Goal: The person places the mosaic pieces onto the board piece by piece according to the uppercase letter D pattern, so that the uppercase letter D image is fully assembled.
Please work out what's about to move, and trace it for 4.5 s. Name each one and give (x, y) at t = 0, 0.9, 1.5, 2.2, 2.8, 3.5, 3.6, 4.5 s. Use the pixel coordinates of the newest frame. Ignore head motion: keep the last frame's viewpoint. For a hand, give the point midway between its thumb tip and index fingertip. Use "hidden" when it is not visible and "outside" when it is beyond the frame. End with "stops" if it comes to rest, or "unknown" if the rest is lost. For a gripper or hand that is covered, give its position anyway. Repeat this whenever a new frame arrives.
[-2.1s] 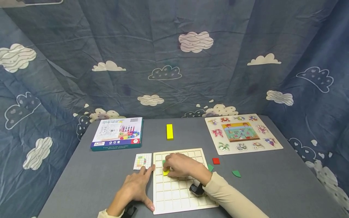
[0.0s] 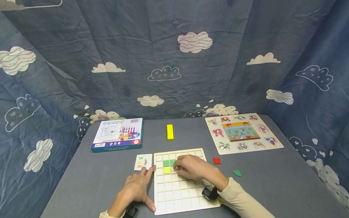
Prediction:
yellow square tile: hidden (226, 190) (226, 190) (227, 189) (227, 187) (196, 173) (192, 173) (171, 174)
right hand: (180, 169) (214, 179) (229, 187) (230, 189) (229, 184) (198, 171) (194, 170) (174, 171)

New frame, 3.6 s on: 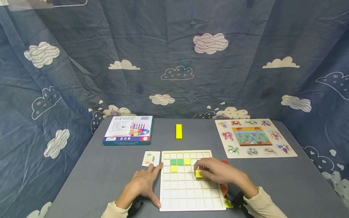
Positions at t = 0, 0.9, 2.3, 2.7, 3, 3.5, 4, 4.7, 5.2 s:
yellow square tile: (199, 174) (177, 173) (174, 176) stops
right hand: (201, 171) (180, 170) (182, 175) (192, 175) (203, 175) (219, 177) (231, 191) (232, 204) (233, 200)

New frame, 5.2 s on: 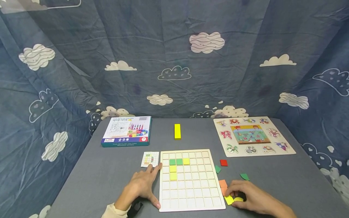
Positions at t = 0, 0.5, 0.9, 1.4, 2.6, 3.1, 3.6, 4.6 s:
yellow square tile: (230, 200) (231, 201) (226, 194) (211, 184) (176, 184) stops
right hand: (232, 199) (234, 200) (230, 194) (215, 184) (181, 184) (178, 184) (178, 184) (197, 182)

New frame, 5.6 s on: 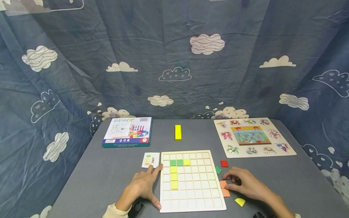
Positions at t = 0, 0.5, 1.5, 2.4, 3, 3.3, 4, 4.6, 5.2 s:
orange square tile: (223, 185) (223, 185) (216, 181) (184, 186) (174, 191) (174, 192) stops
right hand: (228, 182) (227, 184) (218, 176) (187, 183) (176, 189) (178, 189) (178, 192) (179, 192) (185, 193)

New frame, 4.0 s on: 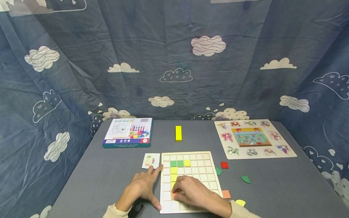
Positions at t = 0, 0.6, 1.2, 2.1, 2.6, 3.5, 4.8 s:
right hand: (178, 193) (179, 193) (185, 194) (219, 190) (227, 192) (228, 195) (223, 190)

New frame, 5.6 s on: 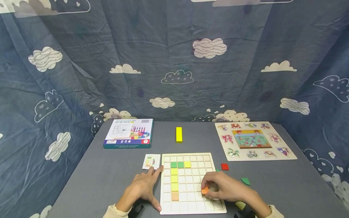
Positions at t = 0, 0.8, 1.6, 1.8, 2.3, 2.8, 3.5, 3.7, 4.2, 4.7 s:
orange square tile: (205, 191) (187, 195) (183, 196) stops
right hand: (208, 191) (191, 195) (187, 196) (187, 196) (187, 195) (188, 195) (194, 194) (197, 193) (213, 191) (234, 198)

